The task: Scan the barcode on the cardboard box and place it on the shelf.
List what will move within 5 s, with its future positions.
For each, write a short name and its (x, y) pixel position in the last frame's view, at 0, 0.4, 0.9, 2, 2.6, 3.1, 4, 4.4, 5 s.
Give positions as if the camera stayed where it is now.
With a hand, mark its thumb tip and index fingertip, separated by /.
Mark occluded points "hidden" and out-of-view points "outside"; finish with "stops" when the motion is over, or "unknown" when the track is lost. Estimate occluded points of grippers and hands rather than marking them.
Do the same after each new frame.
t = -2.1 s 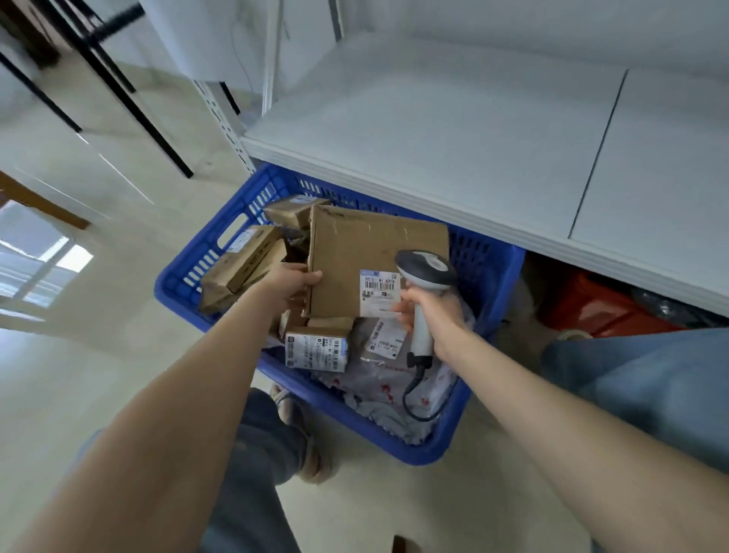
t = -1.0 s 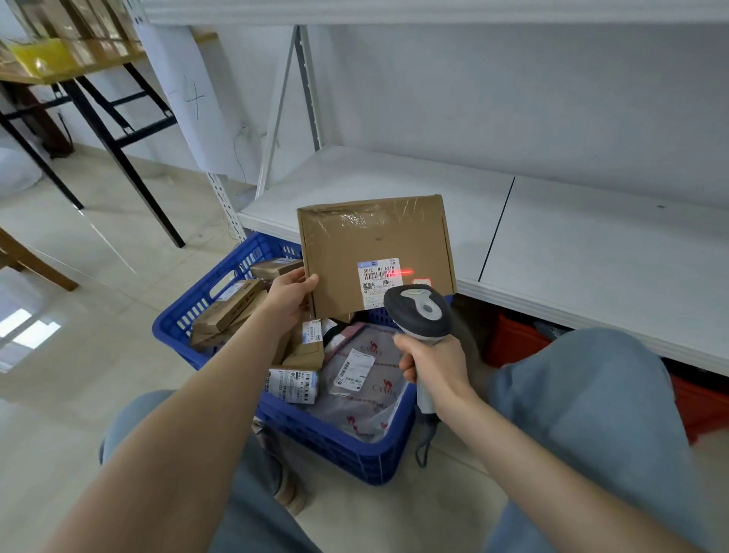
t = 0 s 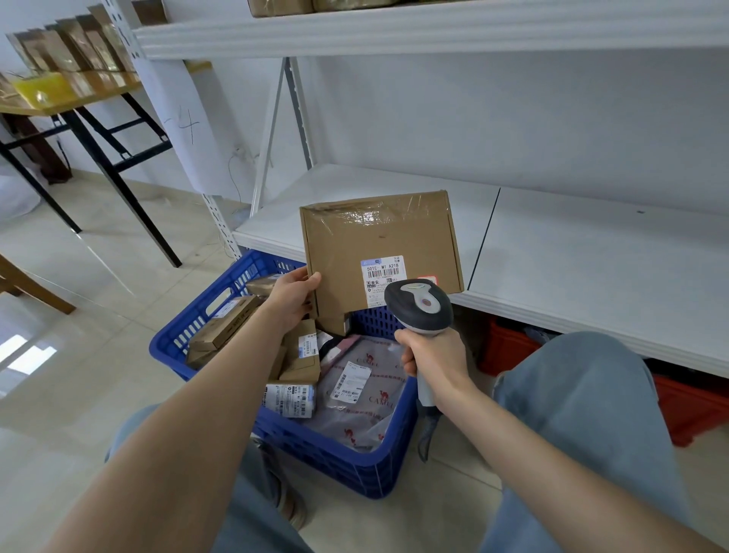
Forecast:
handheld barcode scanner: (421, 331) (442, 288) (543, 118) outside outside outside (448, 204) (362, 303) (300, 312)
large flat cardboard box labelled 300: (382, 252) (381, 233) (386, 127) outside outside outside outside hidden hidden
left hand: (320, 275)/(319, 270) (318, 256)/(319, 256) (293, 166)/(298, 170) outside (641, 45)/outside outside (376, 231)/(373, 179) (318, 333)/(306, 303) (257, 319)/(245, 299)
right hand: (397, 337)/(398, 348) (416, 290)/(417, 297) (497, 126)/(509, 136) outside outside outside (420, 197)/(420, 204) (343, 299)/(343, 305) (284, 309)/(286, 315)

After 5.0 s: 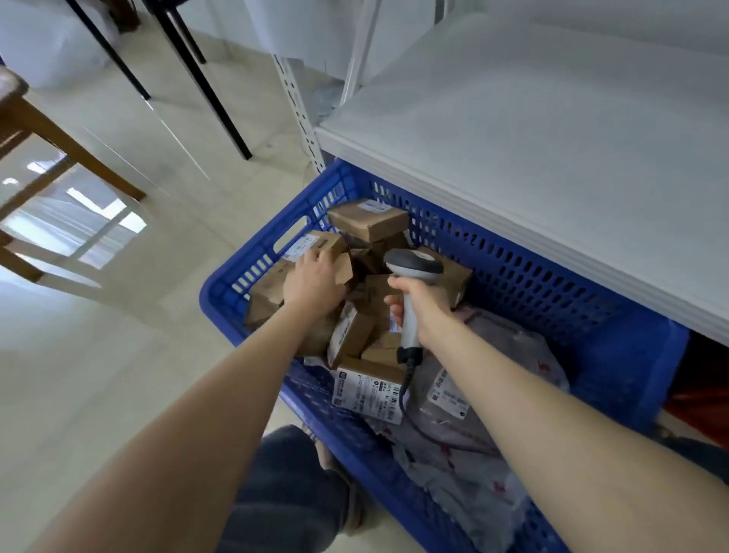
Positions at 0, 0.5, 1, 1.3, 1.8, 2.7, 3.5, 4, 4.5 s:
handheld barcode scanner: (412, 293) (389, 299) (400, 307) (453, 317) (603, 356) outside outside outside hidden
small printed cardboard box labelled 127: (296, 265) (316, 268) (347, 274) (396, 293) (513, 391) (615, 407) (657, 401) outside hidden
left hand: (343, 283)/(328, 248) (314, 281)/(312, 257) (355, 289)/(332, 281) (388, 300)/(375, 299) (399, 272)/(396, 277) (461, 361)/(456, 358) (488, 360)/(485, 355) (498, 304)/(494, 302) unknown
right hand: (386, 282)/(389, 292) (361, 290)/(375, 290) (375, 296)/(386, 298) (425, 304)/(433, 305) (551, 373)/(557, 362) outside outside outside unknown

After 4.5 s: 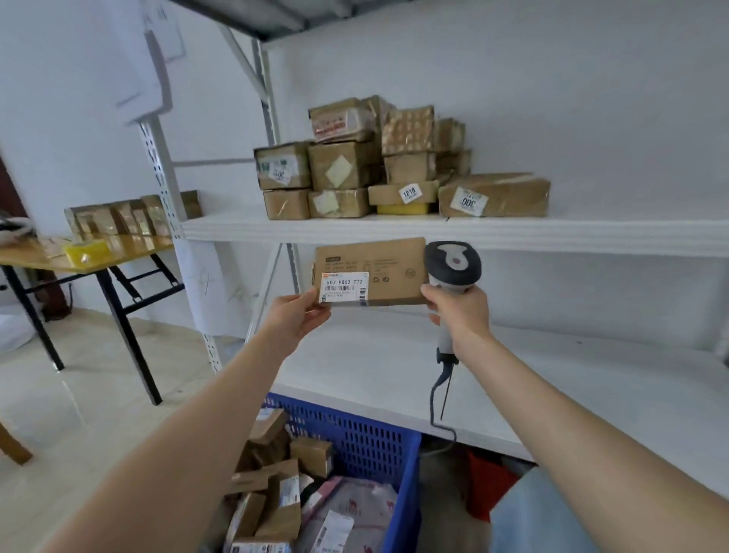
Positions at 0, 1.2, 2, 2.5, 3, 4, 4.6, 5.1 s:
handheld barcode scanner: (451, 290) (556, 182) (533, 200) (394, 322) (327, 434) (304, 447) (350, 478) (349, 491)
small printed cardboard box labelled 127: (370, 273) (493, 177) (491, 173) stops
slim cardboard box labelled 6216: (253, 480) (253, 480) (253, 480) (253, 480) (253, 480) (258, 437) (340, 447) (339, 449)
left hand: (315, 291)/(323, 297) (489, 181)/(503, 155) (484, 207)/(481, 158) (350, 344)/(344, 303) (267, 474)/(259, 444) (220, 457)/(213, 460) (294, 472)/(291, 465) (298, 474)/(294, 468)
right hand: (423, 287)/(434, 286) (529, 173)/(538, 174) (507, 193)/(512, 196) (374, 319)/(374, 323) (310, 431)/(311, 438) (286, 445)/(288, 449) (334, 483)/(333, 494) (332, 496)/(333, 506)

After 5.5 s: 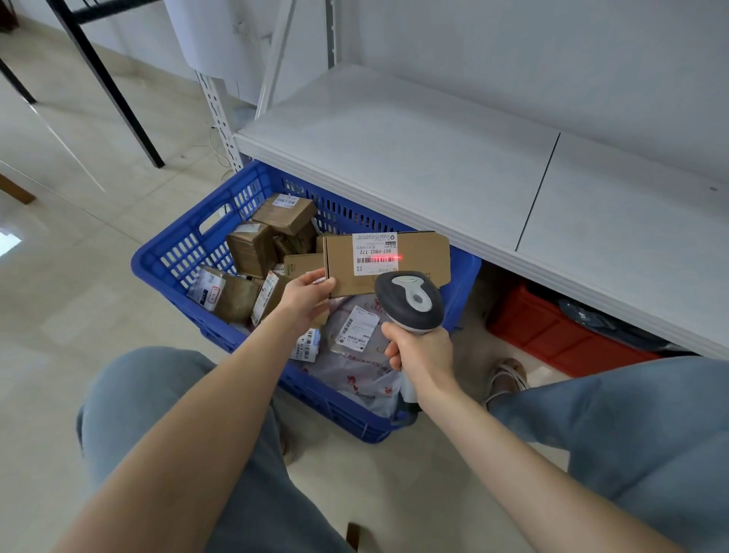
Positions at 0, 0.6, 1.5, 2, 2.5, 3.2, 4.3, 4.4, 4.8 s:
handheld barcode scanner: (409, 325) (447, 291) (665, 184) outside hidden outside outside (600, 78) (375, 228)
slim cardboard box labelled 6216: (386, 262) (385, 255) (588, 133) outside hidden outside outside outside hidden
left hand: (334, 282)/(327, 273) (331, 268)/(327, 265) (468, 88)/(453, 106) outside unknown
right hand: (386, 329)/(385, 340) (417, 288)/(419, 295) (600, 176)/(622, 172) outside unknown

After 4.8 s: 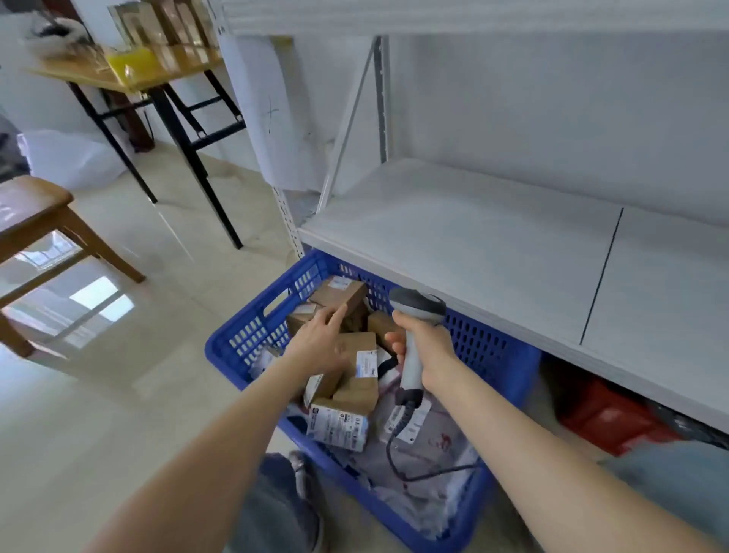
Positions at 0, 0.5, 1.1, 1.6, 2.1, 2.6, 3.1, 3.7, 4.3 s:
handheld barcode scanner: (416, 332) (398, 363) (390, 358) (422, 343) (452, 346) (466, 343) (445, 359) (442, 367) (499, 329)
flat cardboard box labelled 1223: (358, 371) (358, 371) (360, 374) (383, 354) (384, 326) (404, 333) (408, 325) (409, 328) (392, 330)
left hand: (350, 353)/(344, 300) (349, 371)/(347, 340) (358, 350)/(341, 340) (376, 325)/(360, 322) (355, 318)/(336, 314) (358, 327)/(356, 330) (362, 344)/(357, 341) (365, 348)/(357, 344) (336, 317)/(342, 318)
right hand: (389, 316)/(391, 328) (382, 351)/(381, 360) (373, 348)/(381, 357) (402, 331)/(405, 337) (426, 336)/(430, 338) (441, 337)/(446, 336) (424, 355)/(423, 365) (420, 368)/(421, 383) (473, 325)/(478, 325)

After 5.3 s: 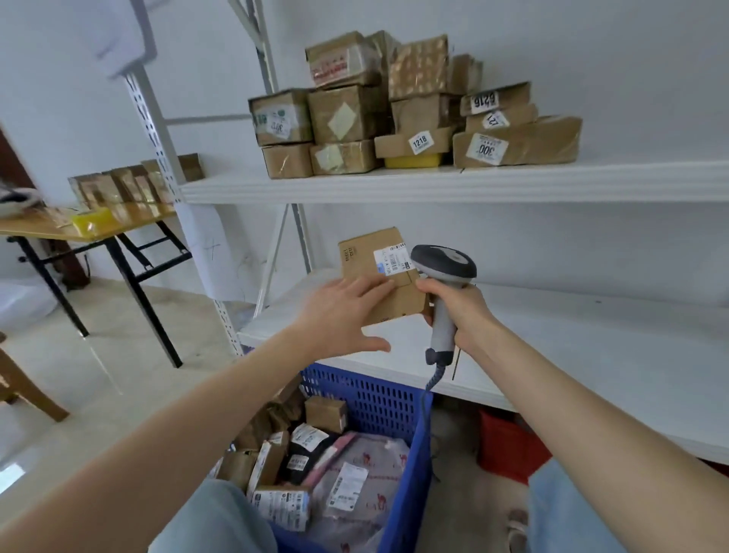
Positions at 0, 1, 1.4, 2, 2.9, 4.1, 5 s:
handheld barcode scanner: (443, 292) (570, 121) (558, 141) (559, 144) (385, 291) (329, 410) (365, 387)
flat cardboard box labelled 1223: (385, 274) (519, 50) (526, 57) (522, 66) (489, 77) hidden hidden
small cardboard box with white barcode label: (286, 389) (286, 389) (286, 389) (286, 389) (286, 389) (276, 383) (319, 401)
left hand: (389, 336)/(391, 275) (474, 55)/(508, 29) (518, 117)/(526, 39) (515, 128)/(522, 53) (339, 303)/(334, 249) (281, 391)/(281, 396) (293, 399)/(276, 403)
right hand: (414, 285)/(419, 285) (543, 93)/(541, 111) (534, 113)/(531, 126) (537, 116)/(534, 131) (360, 277)/(365, 289) (315, 404)/(317, 410) (346, 394)/(351, 393)

